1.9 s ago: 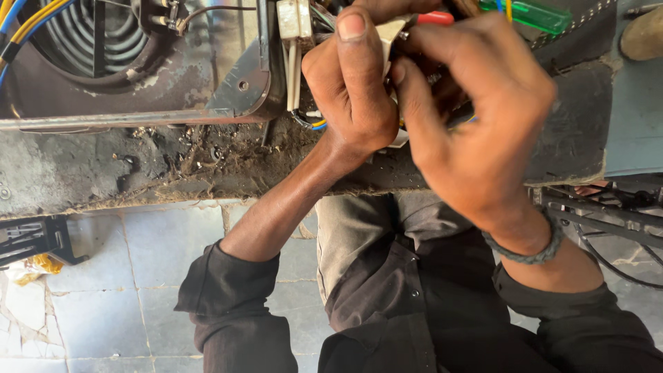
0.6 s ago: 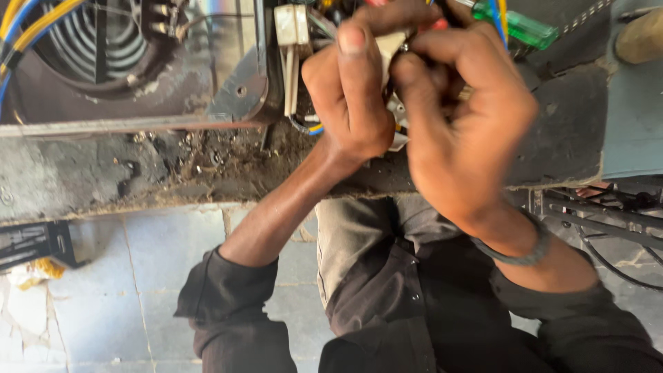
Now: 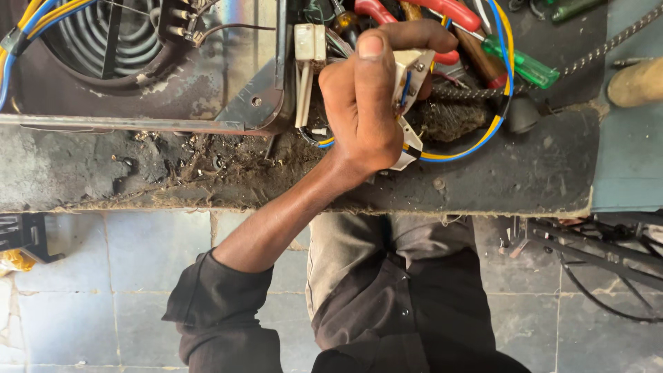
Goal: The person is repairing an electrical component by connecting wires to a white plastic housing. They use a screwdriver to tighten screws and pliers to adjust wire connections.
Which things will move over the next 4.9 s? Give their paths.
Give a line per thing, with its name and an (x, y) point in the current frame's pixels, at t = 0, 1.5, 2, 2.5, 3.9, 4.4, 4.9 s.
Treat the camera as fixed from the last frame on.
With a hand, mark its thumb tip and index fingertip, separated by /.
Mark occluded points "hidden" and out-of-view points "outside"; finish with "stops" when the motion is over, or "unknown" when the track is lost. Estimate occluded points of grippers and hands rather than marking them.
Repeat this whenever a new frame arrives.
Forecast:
white plastic switch housing: (410, 79) (423, 74) (424, 76) (425, 77) (437, 68) (413, 63) (413, 63)
left hand: (366, 43)/(438, 43) (390, 49)/(447, 42) (391, 52)/(451, 40) (391, 53)/(450, 41) (400, 36)/(459, 49) (376, 24)/(433, 46) (369, 16)/(442, 46)
right hand: (471, 78)/(481, 58) (545, 140)/(556, 115) (535, 141)/(552, 106) (535, 147)/(543, 105) (518, 149)/(531, 115) (535, 173)/(547, 113) (521, 146)/(542, 99)

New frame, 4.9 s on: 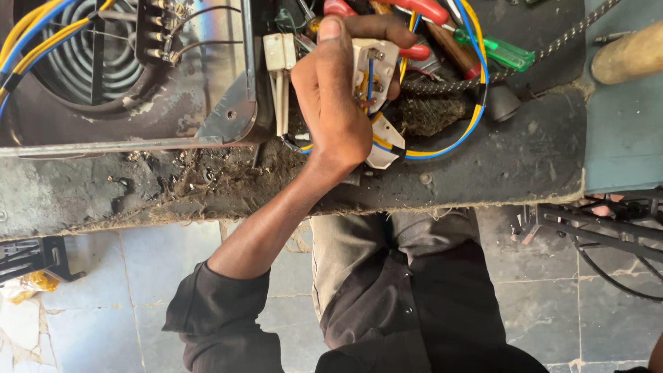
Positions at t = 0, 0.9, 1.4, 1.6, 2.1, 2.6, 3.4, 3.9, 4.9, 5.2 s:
green-handled screwdriver: (468, 39) (659, 47) (514, 79) (506, 78) (511, 52) (483, 83) (494, 71) (491, 82) (501, 87) (499, 108)
left hand: (324, 33)/(402, 53) (308, 27)/(391, 40) (309, 24)/(399, 37) (312, 28)/(399, 42) (308, 26)/(396, 49) (309, 32)/(387, 41) (312, 30)/(395, 38) (318, 29)/(397, 45) (328, 30)/(404, 48) (334, 36)/(407, 59)
right hand: (494, 142)/(508, 95) outside (573, 111)/(552, 109) (564, 97)/(548, 96) (556, 45)/(546, 47) (515, 65)/(516, 64) (497, 60)/(510, 60) (487, 65)/(504, 63) (474, 77)/(497, 76) (476, 131)/(525, 129)

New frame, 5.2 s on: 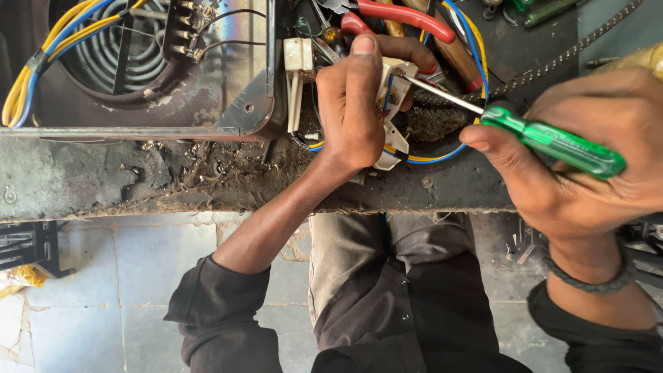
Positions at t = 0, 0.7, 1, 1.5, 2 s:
white plastic switch housing: (395, 87) (416, 96) (425, 91) (428, 96) (430, 94)
green-handled screwdriver: (504, 119) (477, 132) (487, 124) (457, 120) (471, 123)
left hand: (356, 44)/(420, 71) (391, 64)/(437, 75) (404, 70)/(436, 78) (410, 72)/(441, 85) (417, 73)/(437, 83)
right hand: (482, 140)/(528, 140) (488, 150)/(502, 115) (499, 142)/(509, 119) (502, 143)/(471, 111) (488, 135)/(484, 110)

